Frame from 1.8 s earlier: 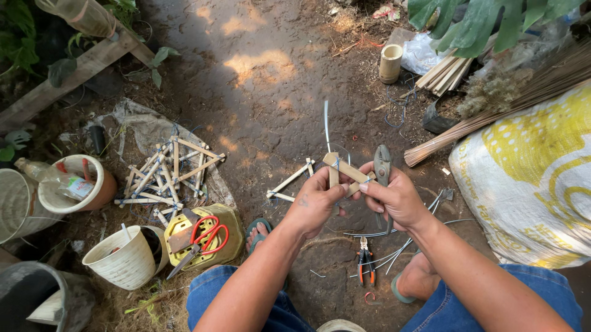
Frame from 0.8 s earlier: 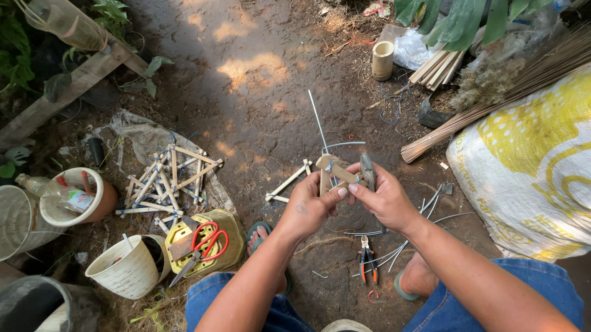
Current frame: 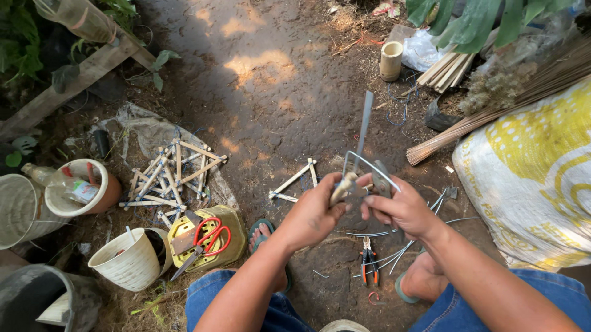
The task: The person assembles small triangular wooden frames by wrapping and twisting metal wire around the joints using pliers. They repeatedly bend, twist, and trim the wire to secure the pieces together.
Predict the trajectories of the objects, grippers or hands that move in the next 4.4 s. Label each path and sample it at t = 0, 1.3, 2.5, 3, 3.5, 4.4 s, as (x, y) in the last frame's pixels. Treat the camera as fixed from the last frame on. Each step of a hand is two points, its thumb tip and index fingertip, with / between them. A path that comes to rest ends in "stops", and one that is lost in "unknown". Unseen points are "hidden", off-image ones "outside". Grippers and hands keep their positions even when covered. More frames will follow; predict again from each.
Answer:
small wooden triangle frame: (345, 188) (363, 225) (377, 217) (372, 214) (371, 205) (367, 199)
gray metal pliers: (382, 187) (400, 183) (397, 181) (386, 183) (391, 188) (395, 198)
piece of metal binding wire: (357, 155) (380, 183) (383, 175) (371, 172) (372, 172) (388, 204)
left hand: (348, 208)/(343, 179) (355, 238)/(343, 222) (368, 212)/(375, 205) (364, 206)/(351, 197) (361, 200)/(353, 185) (363, 207)/(354, 182)
right hand: (369, 201)/(359, 185) (380, 186)/(380, 180) (378, 195)/(363, 159) (367, 193)/(362, 177) (379, 199)/(362, 167) (379, 196)/(373, 173)

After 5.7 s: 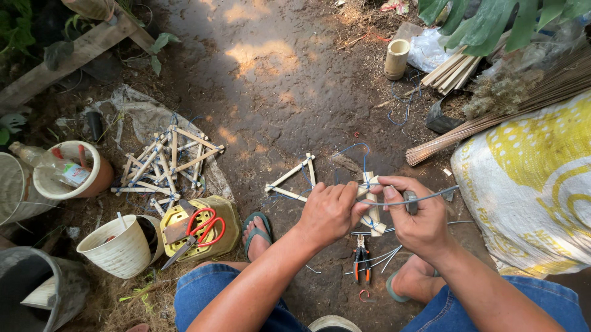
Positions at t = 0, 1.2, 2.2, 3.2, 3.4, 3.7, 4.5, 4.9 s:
small wooden triangle frame: (369, 200) (363, 199) (367, 188) (334, 151) (330, 148) (334, 152) (371, 185) (363, 180)
gray metal pliers: (410, 203) (382, 194) (389, 185) (406, 214) (396, 204) (372, 232) (389, 213) (384, 198)
piece of metal binding wire: (388, 203) (343, 168) (325, 175) (345, 212) (334, 220) (338, 237) (370, 165) (366, 159)
left hand: (369, 205)/(355, 191) (352, 182)/(353, 187) (359, 201)/(360, 178) (330, 175)/(341, 158) (327, 171)/(330, 150) (341, 183)/(341, 153) (341, 198)/(318, 164) (357, 191)/(360, 183)
right hand: (387, 191)/(381, 180) (363, 191)/(357, 190) (372, 182)/(365, 179) (389, 190)/(362, 189) (374, 197)/(365, 183) (354, 217)/(338, 193) (376, 200)/(370, 194) (361, 205)/(357, 183)

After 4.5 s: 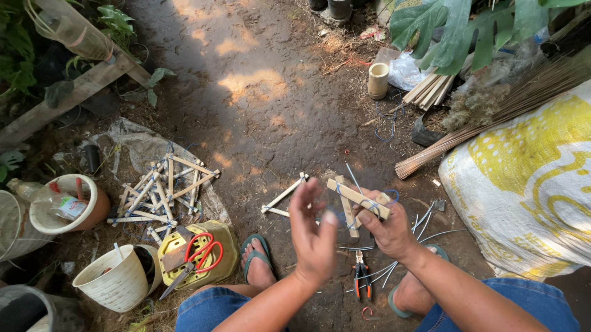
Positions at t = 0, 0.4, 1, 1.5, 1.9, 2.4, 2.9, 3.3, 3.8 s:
small wooden triangle frame: (357, 201) (350, 197) (359, 210) (362, 222) (365, 216) (367, 212) (365, 219) (360, 209) (333, 203)
gray metal pliers: (377, 226) (371, 212) hidden hidden hidden hidden hidden hidden (374, 238)
piece of metal binding wire: (355, 182) (351, 176) (347, 185) (343, 187) (347, 194) (350, 199) (347, 191) (335, 186) (306, 185)
left hand: (329, 216)/(304, 186) (345, 208)/(348, 199) (357, 222)/(357, 208) (364, 227)/(366, 222) (364, 225)/(371, 222) (372, 231)/(370, 227) (367, 233)/(366, 230) (355, 225)/(357, 221) (340, 215)/(336, 215)
right hand: (363, 215)/(357, 209) (350, 221)/(345, 199) (350, 221)/(352, 175) (358, 212)/(351, 179) (357, 214)/(348, 178) (353, 214)/(351, 175) (358, 211)/(359, 172) (355, 219)/(351, 194) (362, 209)/(351, 214)

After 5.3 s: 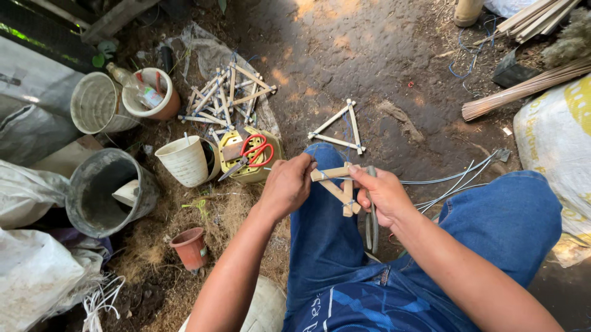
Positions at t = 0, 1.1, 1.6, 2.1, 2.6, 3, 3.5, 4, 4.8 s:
small wooden triangle frame: (338, 184) (367, 181) (342, 143) (339, 149) (341, 167) (341, 173) (344, 176) (341, 178) (340, 173)
gray metal pliers: (372, 203) (384, 156) (383, 184) (403, 157) (386, 162) (380, 155) (376, 145) (359, 143) (358, 138)
piece of metal binding wire: (322, 175) (337, 209) (335, 169) (333, 173) (339, 197) (343, 207) (344, 209) (344, 207) (345, 203)
left hand: (314, 167)/(308, 169) (352, 179)/(363, 184) (325, 145)/(346, 142) (326, 153)/(345, 149) (330, 168)/(345, 159) (338, 181)/(340, 176) (308, 171)/(344, 166) (327, 165)/(328, 154) (338, 163)/(350, 160)
right hand: (355, 167)/(348, 176) (359, 162)/(365, 164) (365, 183)/(357, 175) (381, 147)/(381, 129) (360, 148)/(358, 136) (352, 154)/(353, 151) (354, 152)/(357, 147) (345, 148)/(347, 142) (343, 144)/(346, 134)

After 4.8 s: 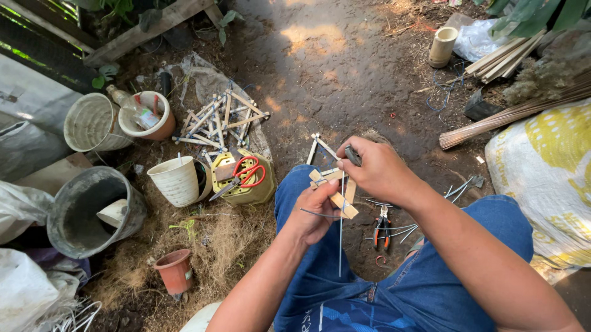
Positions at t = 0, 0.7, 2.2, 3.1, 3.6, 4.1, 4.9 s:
small wooden triangle frame: (336, 190) (315, 175) (347, 210) (345, 216) (339, 216) (338, 205) (358, 189)
gray metal pliers: (354, 158) (377, 278) (361, 222) (362, 231) (357, 228) (363, 223) (384, 208)
piece of metal binding wire: (342, 219) (322, 210) (332, 237) (332, 238) (329, 237) (335, 232) (356, 207)
left hand: (334, 181)/(345, 178) (305, 170)/(323, 164) (331, 195)/(342, 206) (328, 195)/(345, 203) (332, 198)/(338, 206) (325, 183)/(339, 195) (330, 169)/(356, 164)
right hand: (340, 162)/(343, 154) (365, 280)/(355, 274) (364, 232)/(362, 220) (361, 239)/(359, 229) (358, 238)/(355, 224) (363, 233)/(359, 218) (386, 220)/(389, 209)

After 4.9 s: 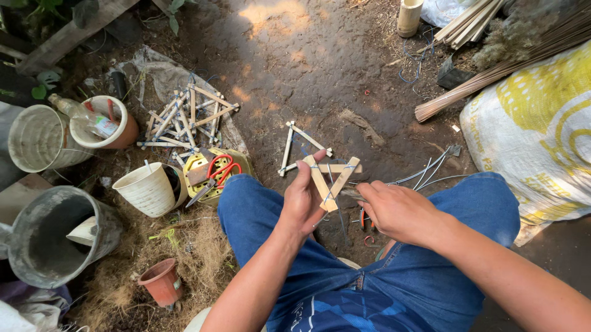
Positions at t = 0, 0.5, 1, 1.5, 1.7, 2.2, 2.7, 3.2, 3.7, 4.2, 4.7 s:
small wooden triangle frame: (331, 179) (333, 181) (336, 183) (337, 185) (337, 185) (336, 180) (337, 186) (335, 185) (341, 187) stops
left hand: (299, 162)/(326, 154) (302, 166)/(324, 160) (306, 164)/(326, 165) (308, 167)/(326, 169) (307, 167)/(325, 167) (308, 169)/(323, 165) (312, 169)/(327, 169) (310, 167)/(325, 169) (318, 167)/(332, 172) (318, 167)/(333, 172) (321, 169)/(333, 178)
right hand: (361, 208)/(364, 195) (361, 207)/(367, 197) (369, 204)/(369, 195) (371, 203)/(369, 194) (371, 204)/(366, 193) (370, 196)/(370, 189) (371, 197)/(368, 191) (376, 200)/(374, 193) (375, 201)/(374, 193) (371, 200)/(372, 192) (370, 195)/(372, 190)

